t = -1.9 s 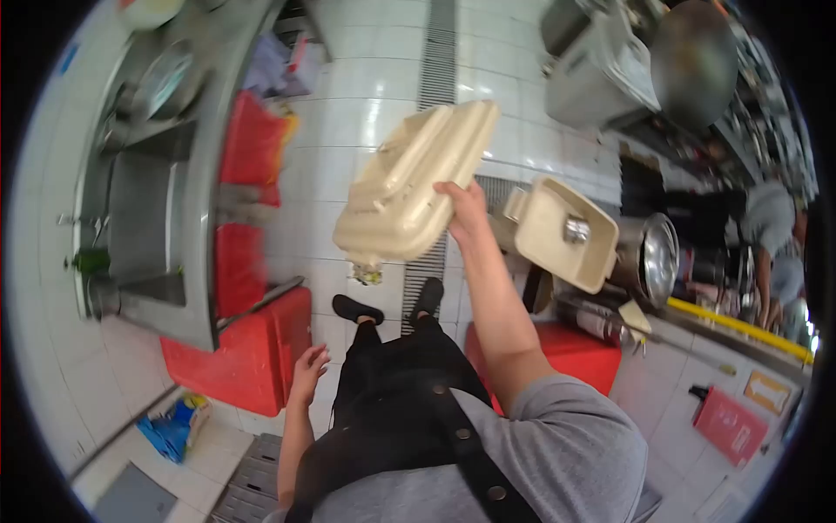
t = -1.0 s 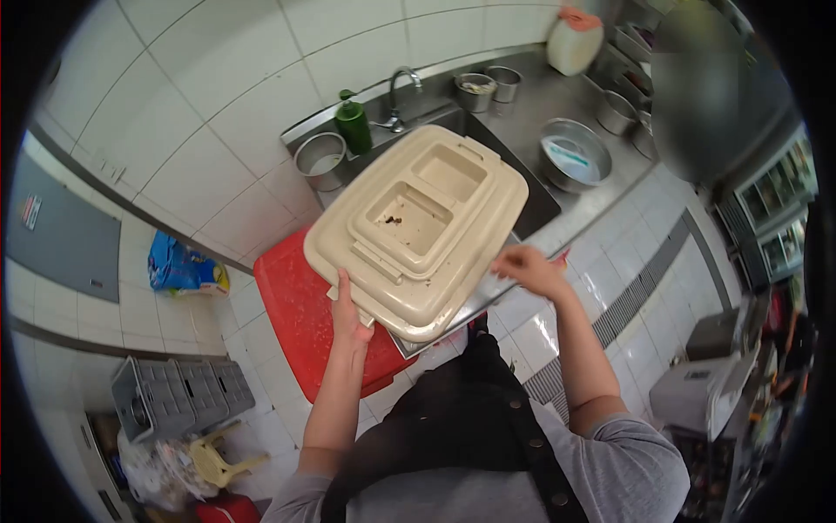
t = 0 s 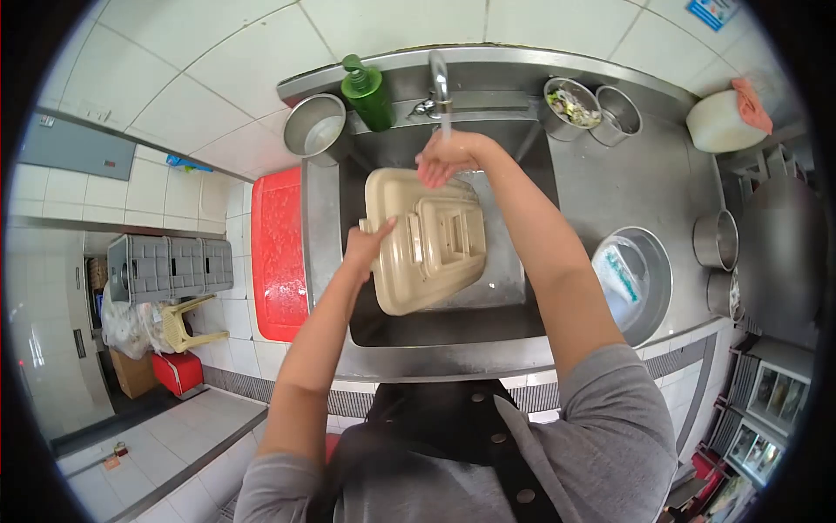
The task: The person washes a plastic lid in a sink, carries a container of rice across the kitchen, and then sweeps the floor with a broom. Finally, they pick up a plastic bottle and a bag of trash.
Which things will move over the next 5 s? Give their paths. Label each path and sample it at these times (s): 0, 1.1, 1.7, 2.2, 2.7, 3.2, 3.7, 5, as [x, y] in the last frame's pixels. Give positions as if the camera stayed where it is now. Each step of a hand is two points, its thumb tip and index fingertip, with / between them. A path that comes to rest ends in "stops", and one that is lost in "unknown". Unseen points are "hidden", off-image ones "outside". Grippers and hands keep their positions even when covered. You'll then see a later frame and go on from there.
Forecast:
beige plastic lid: [425, 241] [466, 207] [456, 231] [488, 256] [496, 255] [478, 262] [466, 231] [466, 265]
soapy white and teal sponge: [611, 285] [619, 275] [450, 242] [472, 226] [466, 212] [503, 209] [556, 187] [525, 178]
left hand: [395, 221]/[385, 230] [439, 162]/[433, 169] [412, 176]/[414, 195] [449, 213]/[452, 229] [465, 183]/[476, 205] [462, 263]/[459, 253] [397, 326]/[384, 298] [431, 267]/[425, 260]
right hand: [418, 152]/[420, 166] [619, 301]/[623, 265] [429, 272]/[432, 240] [465, 236]/[474, 213] [460, 216]/[471, 201] [489, 210]/[492, 201] [557, 143]/[547, 151] [506, 201]/[516, 168]

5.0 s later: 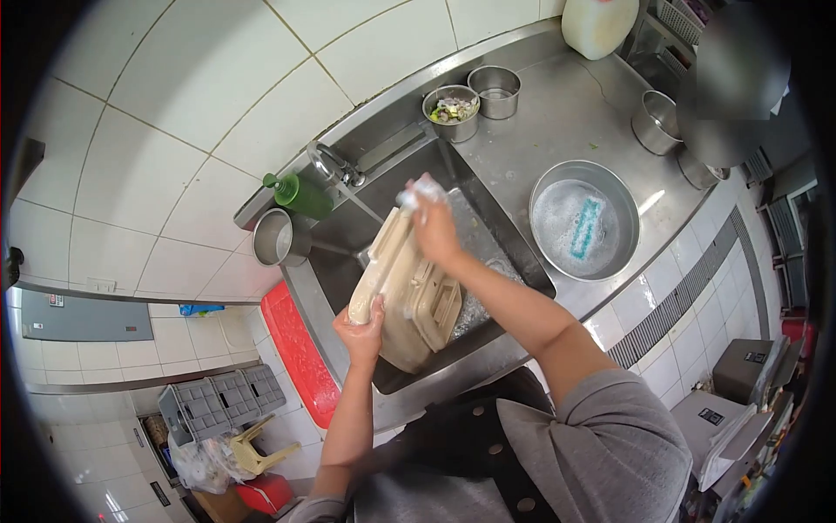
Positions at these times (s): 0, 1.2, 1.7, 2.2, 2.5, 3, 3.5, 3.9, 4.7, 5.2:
beige plastic lid: [408, 285] [391, 301] [408, 274] [405, 282] [395, 280] [401, 261] [382, 256] [398, 268] [383, 252] [381, 249]
soapy white and teal sponge: [418, 195] [443, 227] [392, 287] [427, 223] [432, 209] [404, 149] [410, 182] [414, 173] [409, 254] [413, 259]
left hand: [378, 299]/[375, 297] [329, 346]/[330, 345] [367, 301]/[367, 309] [363, 319]/[360, 319] [353, 331]/[346, 327] [356, 345]/[348, 340] [357, 280]/[353, 277] [360, 290]/[361, 289] [327, 270]/[327, 265] [318, 278]/[306, 260]
right hand: [416, 221]/[408, 192] [423, 222]/[430, 225] [374, 308]/[381, 279] [409, 235]/[420, 218] [423, 219]/[428, 201] [377, 161]/[396, 144] [390, 188]/[399, 175] [403, 185]/[408, 156] [415, 259]/[424, 227] [416, 275]/[403, 263]

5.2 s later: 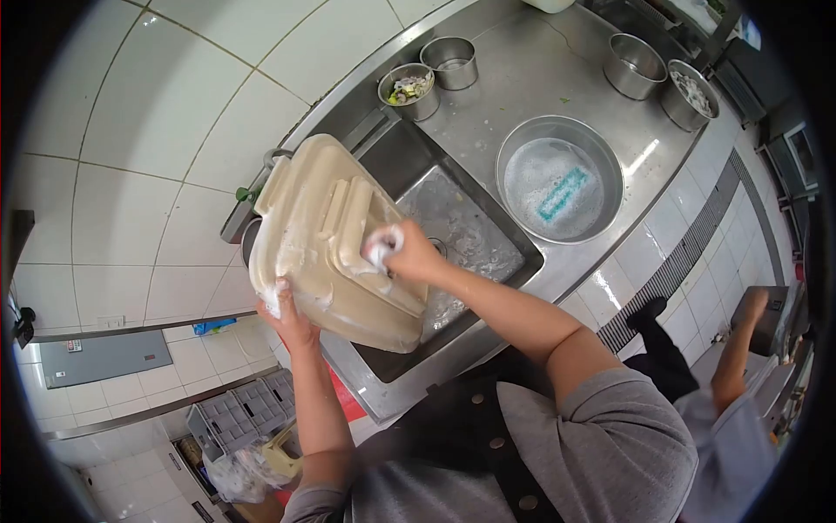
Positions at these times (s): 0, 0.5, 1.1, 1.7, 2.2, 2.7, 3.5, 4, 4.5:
beige plastic lid: [340, 243] [336, 241] [337, 235] [336, 233] [365, 226] [379, 241] [388, 265] [402, 242] [378, 249]
soapy white and teal sponge: [384, 246] [384, 205] [420, 225] [419, 235] [449, 275] [544, 165] stops
left hand: [281, 281]/[273, 266] [280, 274]/[280, 263] [270, 284]/[271, 271] [297, 294]/[294, 283] [311, 271]/[312, 273] [335, 229]/[342, 237] [336, 230]/[346, 232] [343, 192]/[352, 187] [328, 227]/[336, 236]
right hand: [382, 262]/[366, 252] [388, 229]/[372, 218] [422, 237]/[417, 221] [413, 256]/[408, 251] [440, 259]/[433, 254] [579, 172]/[580, 143] [305, 200]/[308, 208] [324, 198]/[327, 205] [324, 198]/[316, 202]

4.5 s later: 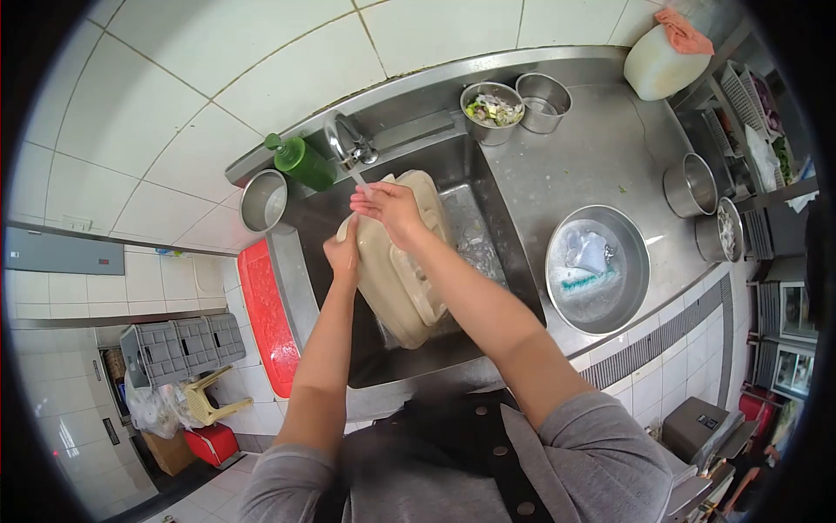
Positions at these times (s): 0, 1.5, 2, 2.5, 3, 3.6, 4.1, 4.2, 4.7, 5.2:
beige plastic lid: [398, 261] [424, 241] [373, 261] [374, 275] [366, 285] [365, 284] [366, 286] [366, 288] [354, 298] [341, 297]
left hand: [356, 219]/[358, 229] [420, 163]/[378, 136] [349, 250]/[336, 247] [327, 277]/[338, 279] [323, 286]/[331, 287] [313, 305]/[317, 298] [301, 323]/[312, 314] [302, 322]/[312, 311] [282, 356]/[296, 341] [269, 368]/[284, 350]
right hand: [371, 191]/[360, 191] [469, 220]/[464, 226] [395, 213]/[405, 218] [354, 221]/[358, 229] [376, 217]/[374, 221] [336, 196]/[335, 214] [363, 149]/[345, 166] [350, 165]/[338, 185] [416, 218]/[429, 220] [408, 214]/[407, 219]

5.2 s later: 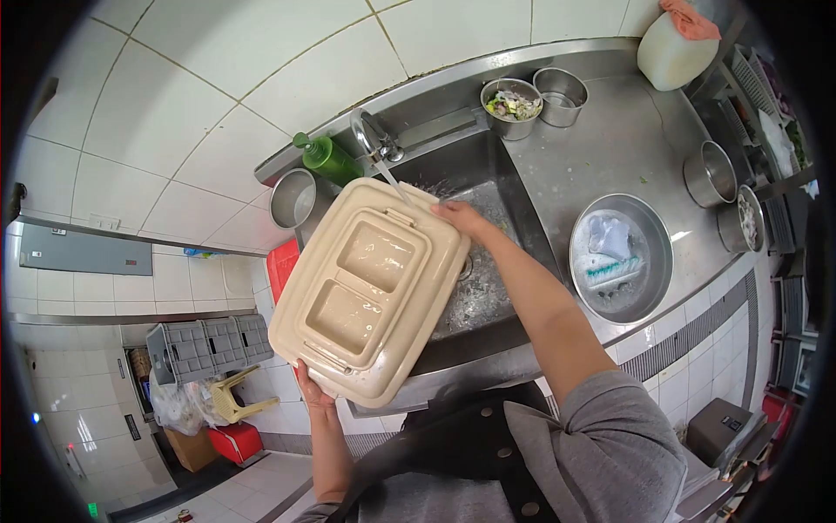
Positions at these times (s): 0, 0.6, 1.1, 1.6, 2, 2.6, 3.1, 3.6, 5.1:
beige plastic lid: [370, 290] [391, 267] [435, 217] [437, 199] [442, 233] [405, 239] [423, 253] [420, 277] [451, 209]
left hand: [297, 360]/[312, 344] [327, 321]/[337, 307] [419, 189]/[406, 187] [431, 170]/[429, 173] [411, 186]/[416, 192] [378, 225]/[360, 204] [373, 256]/[373, 254] [360, 276]/[361, 272] [428, 177]/[425, 169]
right hand: [434, 208]/[434, 214] [411, 227]/[435, 202] [441, 316]/[446, 279] [479, 300]/[477, 289] [422, 274]/[437, 226] [394, 187]/[388, 183] [367, 190]/[375, 192] [392, 199]/[405, 201] [500, 253]/[493, 254]

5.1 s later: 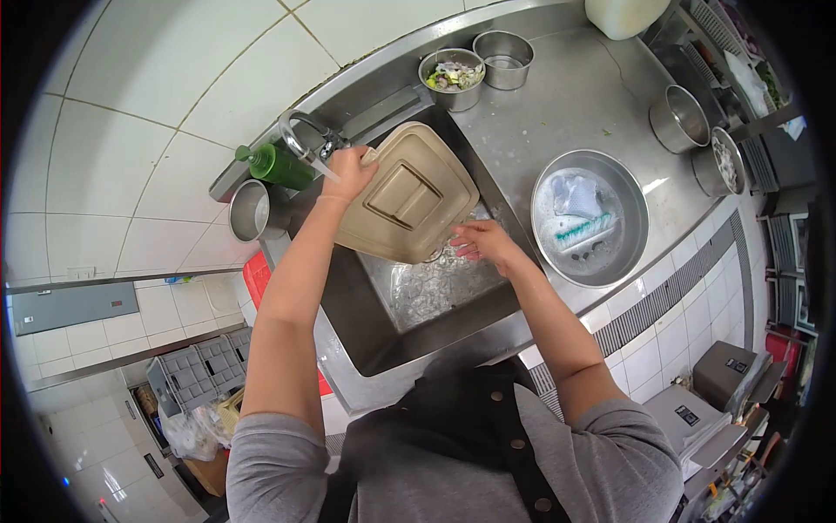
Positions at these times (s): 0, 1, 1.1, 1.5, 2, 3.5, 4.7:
beige plastic lid: [402, 194] [355, 273] [362, 264] [386, 217] [348, 261] [426, 284] [398, 312]
left hand: [373, 165]/[369, 157] [318, 268]/[312, 271] [331, 238]/[324, 235] [375, 200]/[378, 182] [324, 263]/[312, 248] [328, 180]/[318, 169] [326, 329]/[310, 308]
right hand: [458, 230]/[453, 232] [302, 219]/[298, 225] [312, 218]/[313, 219] [454, 218]/[453, 217] [379, 198]/[373, 188] [487, 250]/[483, 244] [481, 261]/[478, 245]

